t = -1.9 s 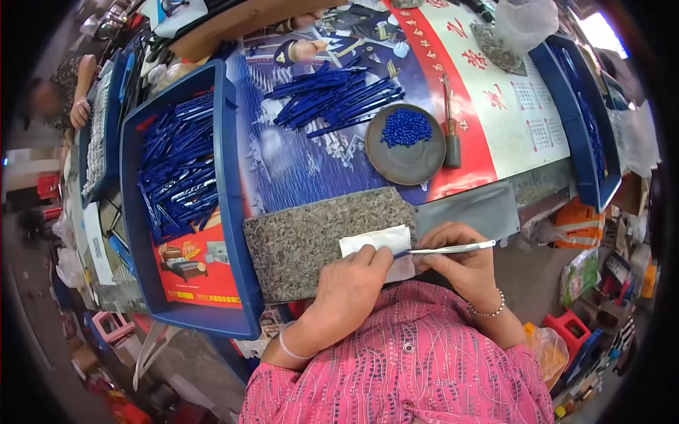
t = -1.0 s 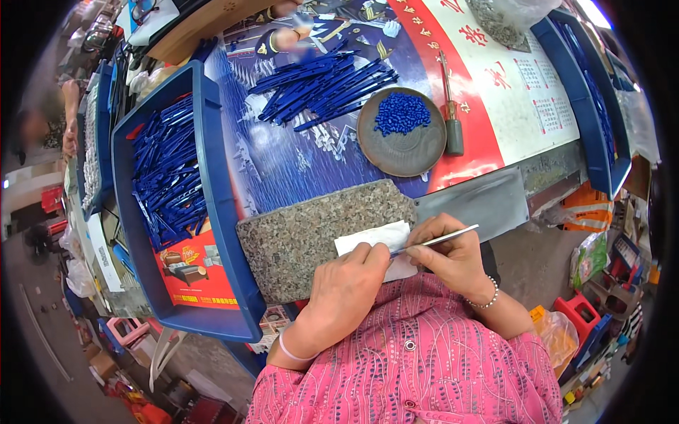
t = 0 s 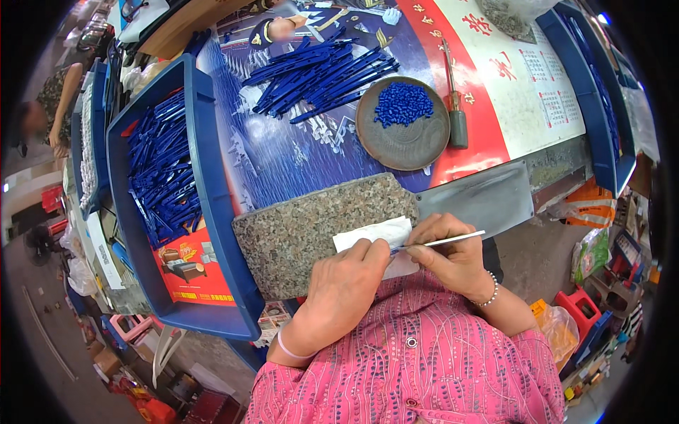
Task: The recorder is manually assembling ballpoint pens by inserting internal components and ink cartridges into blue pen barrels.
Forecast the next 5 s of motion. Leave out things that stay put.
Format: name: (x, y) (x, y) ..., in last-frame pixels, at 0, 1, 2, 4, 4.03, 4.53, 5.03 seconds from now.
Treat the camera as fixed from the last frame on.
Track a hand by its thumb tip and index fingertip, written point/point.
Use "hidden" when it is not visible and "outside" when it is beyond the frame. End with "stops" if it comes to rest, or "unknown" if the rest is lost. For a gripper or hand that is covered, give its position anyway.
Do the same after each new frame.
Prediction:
silver metal tweezers: (447, 241) (434, 262) (444, 240) hidden hidden (507, 142) (507, 142)
dark-handled screwdriver: (454, 100) (454, 100) (454, 100) (444, 99) (443, 99) (453, 229) (390, 303)
blue pen barrel: (394, 251) (394, 252) (395, 250) (366, 267) (365, 267) (379, 283) (382, 272)
right hand: (413, 251)/(422, 245) (405, 262)/(414, 258) (411, 252)/(418, 250) (457, 105)/(461, 84) (458, 107)/(463, 85) (451, 202)/(451, 189) (408, 269)/(404, 264)

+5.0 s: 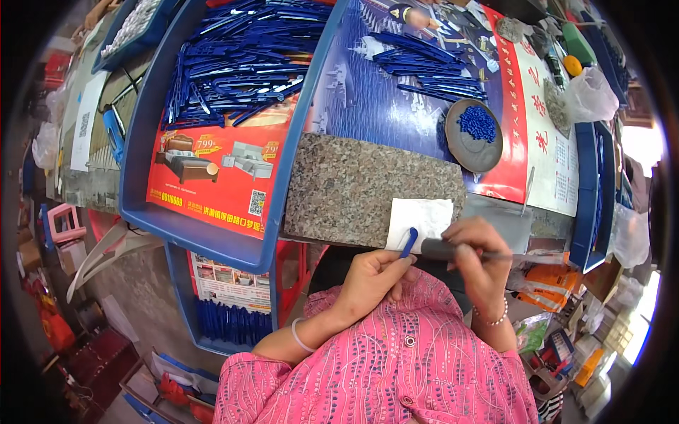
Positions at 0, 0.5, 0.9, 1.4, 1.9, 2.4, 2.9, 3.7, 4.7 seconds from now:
dark-handled screwdriver: (469, 252) (447, 272) (440, 258) (486, 253) (487, 247) (489, 240) (490, 242) (454, 284) (352, 301)
blue pen barrel: (405, 251) (417, 241) (416, 235) (413, 267) (431, 276) (422, 287) (437, 269) (373, 302) (214, 319)
left hand: (408, 261)/(416, 263) (412, 264)/(412, 277) (410, 264)/(414, 277) (403, 275)/(413, 272) (428, 287)/(434, 275) (430, 262)/(440, 272) (435, 278)/(438, 271) (355, 356)/(375, 298) (223, 320)/(218, 319)
right hand: (457, 243)/(454, 238) (421, 268)/(422, 260) (423, 257)/(426, 251) (456, 251)/(450, 243) (450, 257)/(443, 257) (456, 245)/(449, 251) (456, 247)/(450, 251) (428, 265)/(429, 267) (359, 301)/(355, 294)

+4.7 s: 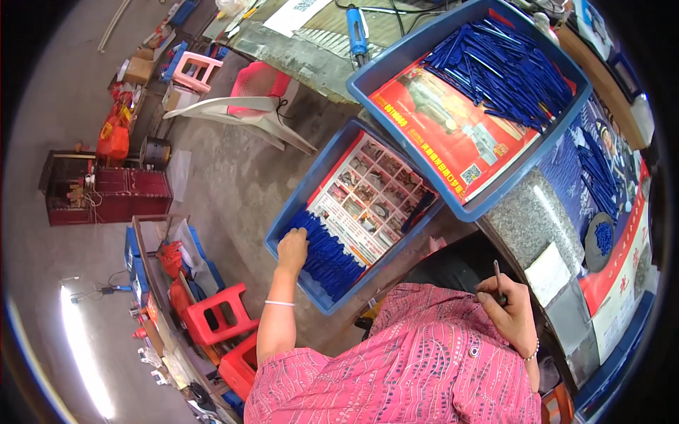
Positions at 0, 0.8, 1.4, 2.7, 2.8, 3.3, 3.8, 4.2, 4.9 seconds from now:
dark-handled screwdriver: (499, 286) (491, 280) (553, 307) (607, 294) (611, 295) (556, 317) (604, 313) (610, 292) (605, 253)
blue pen barrel: hidden hidden hidden (567, 242) (563, 256) (561, 295) (549, 260) (533, 278) (528, 269)
left hand: (308, 241)/(304, 237) (369, 232)/(372, 226) (580, 354)/(590, 356) (556, 223)/(560, 214) (554, 239)/(558, 228) (570, 288)/(578, 279) (551, 259)/(553, 261) (530, 288)/(539, 276) (523, 285)/(528, 278)
right hand: (484, 297)/(484, 289) (485, 294)/(484, 288) (541, 315)/(537, 310) (601, 307)/(604, 303) (607, 307)/(610, 303) (547, 321)/(552, 307) (597, 315)/(606, 315) (602, 307)/(610, 302) (597, 262)/(600, 259)

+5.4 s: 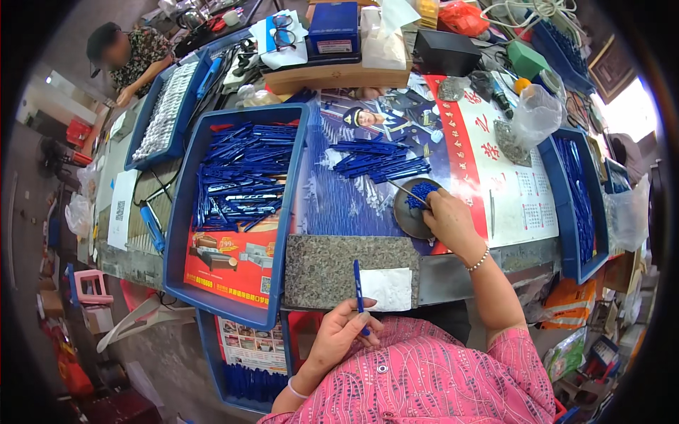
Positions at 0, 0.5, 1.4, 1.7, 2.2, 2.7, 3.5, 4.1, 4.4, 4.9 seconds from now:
dark-handled screwdriver: (418, 199) (396, 176) (464, 257) (458, 258) (462, 259) (462, 261) (460, 255) (459, 261) stops
blue pen barrel: (360, 298) (366, 275) (384, 296) (383, 295) (384, 293) stops
small blue pen plug: hidden hidden (449, 275) (447, 277) (457, 284) (457, 287) (455, 279) (452, 290) stops
left hand: (362, 315)/(370, 304) (366, 295)/(371, 281) (386, 315)/(393, 305) stops
right hand: (429, 212)/(433, 208) (410, 202)/(411, 198) (458, 272)/(451, 269) (454, 274)/(446, 268) (462, 279)/(450, 268) (461, 284)/(450, 273) (461, 277)/(446, 259) (459, 286)/(445, 271) (462, 289)/(446, 275) (461, 292)/(446, 278)

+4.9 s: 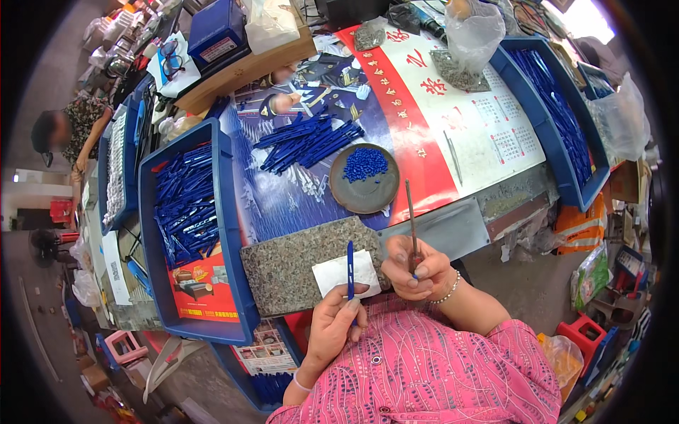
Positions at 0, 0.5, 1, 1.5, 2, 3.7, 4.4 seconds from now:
dark-handled screwdriver: (414, 238) (411, 240) (412, 253) (408, 253) (403, 251) (399, 253) (395, 255)
small blue pen plug: (415, 277) (412, 272) (412, 289) (410, 288) (404, 273) (394, 261) (387, 270)
right hand: (423, 272)/(402, 260) (419, 269)/(402, 254) (420, 284)/(407, 274) (419, 284)/(404, 273) (409, 270)/(398, 258) (400, 256)/(393, 256) (396, 265)/(389, 259)

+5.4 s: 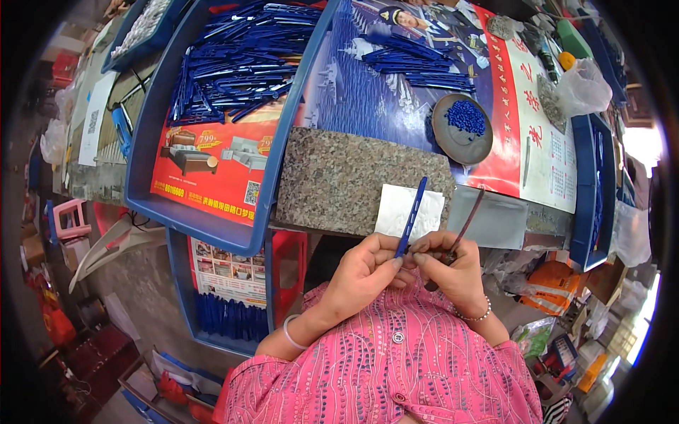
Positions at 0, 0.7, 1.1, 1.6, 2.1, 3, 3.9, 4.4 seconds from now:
dark-handled screwdriver: (454, 246) (451, 246) (443, 248) (434, 263) (440, 244) (434, 266) (446, 257) (440, 264)
blue pen barrel: (412, 217) (419, 215) (420, 217) (424, 219) (426, 217) (425, 216) (430, 222) (427, 222)

